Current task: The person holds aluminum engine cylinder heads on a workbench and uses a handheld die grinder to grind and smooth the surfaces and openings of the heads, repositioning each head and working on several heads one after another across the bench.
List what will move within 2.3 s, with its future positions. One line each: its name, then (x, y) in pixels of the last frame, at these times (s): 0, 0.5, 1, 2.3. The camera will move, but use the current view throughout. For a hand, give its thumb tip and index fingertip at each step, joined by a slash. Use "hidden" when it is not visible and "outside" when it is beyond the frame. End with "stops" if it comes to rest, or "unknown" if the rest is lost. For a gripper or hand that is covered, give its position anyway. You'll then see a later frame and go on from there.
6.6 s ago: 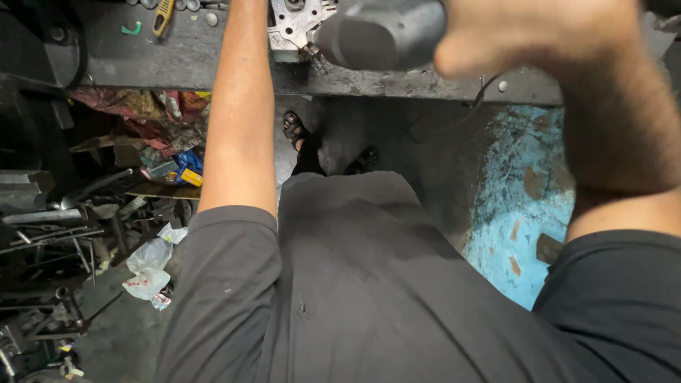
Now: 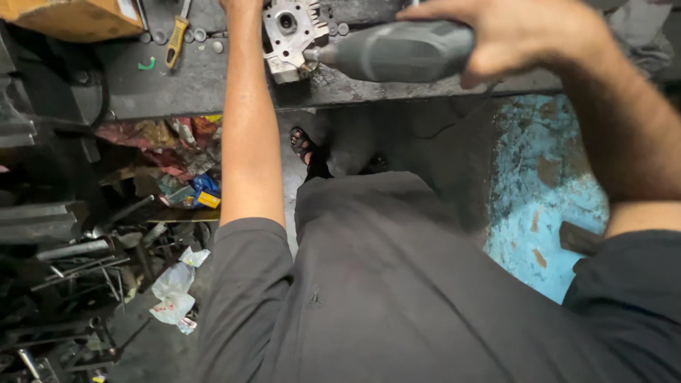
gray electric drill with grinding bit: (399, 52) (382, 58) (449, 139) (338, 69)
right hand: (470, 80)/(413, 18) (454, 95)/(401, 25) (454, 194)/(459, 158) (379, 115)/(359, 65)

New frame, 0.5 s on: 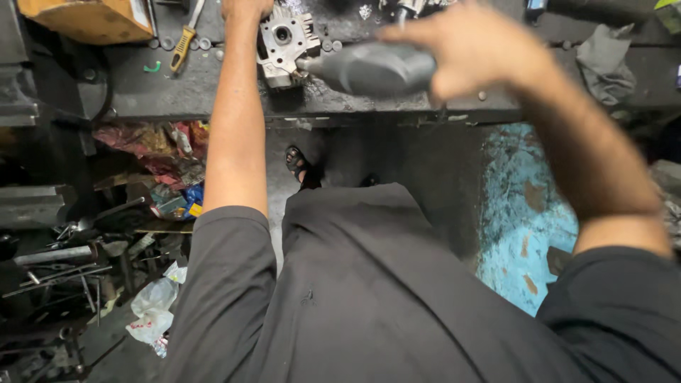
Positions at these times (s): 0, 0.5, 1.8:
gray electric drill with grinding bit: (370, 69) (434, 152) (330, 81)
right hand: (435, 104)/(387, 41) (440, 205)/(445, 172) (369, 127)/(350, 78)

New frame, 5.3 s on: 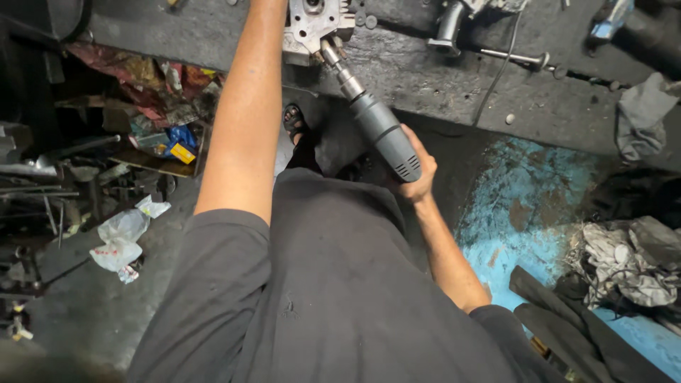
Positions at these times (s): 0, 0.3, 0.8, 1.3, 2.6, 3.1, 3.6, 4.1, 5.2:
gray electric drill with grinding bit: (383, 133) (399, 125) (371, 139) (432, 109) (363, 52) (443, 105) (433, 179) (422, 85) (462, 145)
finned cylinder head with silver intake pipe: hidden hidden hidden (317, 20) (323, 46) (346, 53) (356, 56) (354, 53) (338, 42)
right hand: (387, 170)/(404, 125) (402, 163)/(416, 118) (391, 193)/(402, 132) (446, 171)/(440, 115) (376, 116)/(385, 49) (420, 167)/(452, 131) (431, 240)/(463, 175) (481, 103)/(422, 32) (470, 209)/(493, 140)

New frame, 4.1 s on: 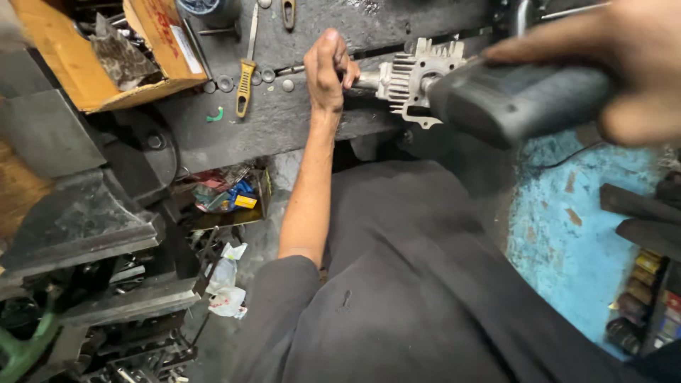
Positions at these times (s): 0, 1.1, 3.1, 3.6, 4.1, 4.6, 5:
gray electric drill with grinding bit: (516, 101) (564, 132) (524, 124) (498, 133) (506, 148) (559, 166) (570, 163)
finned cylinder head with silver intake pipe: (417, 83) (412, 89) hidden (320, 72) (302, 10) (309, 34) (309, 34)
cylinder head with timing chain and dark pipe: (519, 13) (519, 13) (519, 13) (519, 13) (519, 13) outside (485, 51)
left hand: (329, 33)/(337, 59) (299, 16)/(309, 40) unknown
right hand: (593, 102)/(503, 51) (591, 191)/(598, 116) (532, 192)/(525, 158) (518, 192)/(510, 147) (522, 205)/(518, 160) (541, 224)/(547, 191) (559, 220)/(560, 189)

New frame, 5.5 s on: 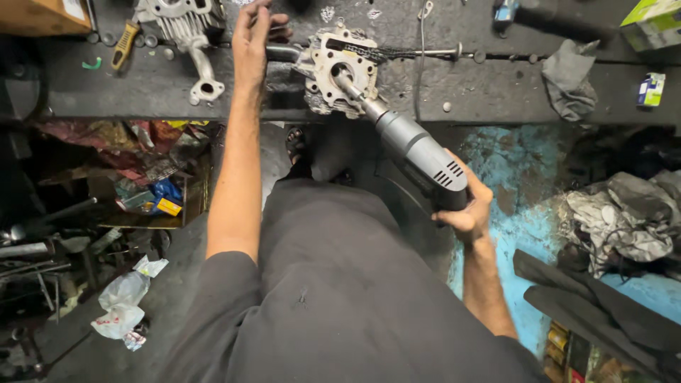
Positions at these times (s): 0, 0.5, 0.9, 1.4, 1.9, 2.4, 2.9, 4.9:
gray electric drill with grinding bit: (420, 156) (439, 140) (418, 88) (416, 75) (481, 113) (463, 146) (463, 136) (454, 162)
cylinder head with timing chain and dark pipe: (340, 72) (334, 62) (328, 59) (339, 71) (351, 82) (344, 80) stops
left hand: (265, 7)/outside (242, 21)/(283, 33) (250, 23)/(280, 45) (239, 48)/(266, 74) (239, 45)/(263, 51) (233, 81)/(261, 75) (259, 80)/(276, 95) (256, 38)/(268, 55)
right hand: (441, 212)/(447, 158) (486, 192)/(460, 113) (465, 58)/(424, 49) (500, 71)/(422, 38) (536, 158)/(508, 92) (489, 197)/(485, 131) (523, 178)/(488, 103) (464, 214)/(470, 170)

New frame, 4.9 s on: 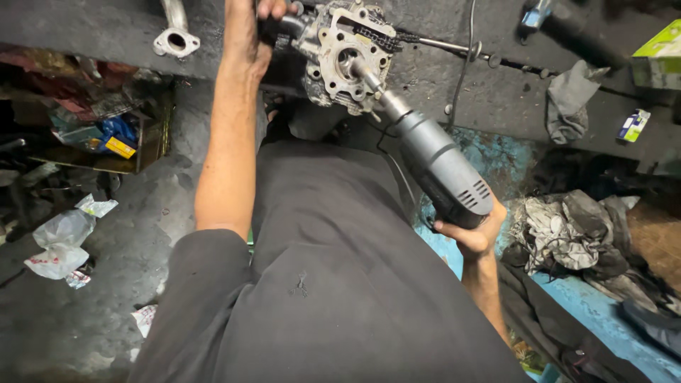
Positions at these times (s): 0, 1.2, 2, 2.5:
gray electric drill with grinding bit: (442, 168) hidden (543, 135) (463, 136)
left hand: outside/(258, 2) outside/(258, 17) (222, 8)/(245, 20) unknown

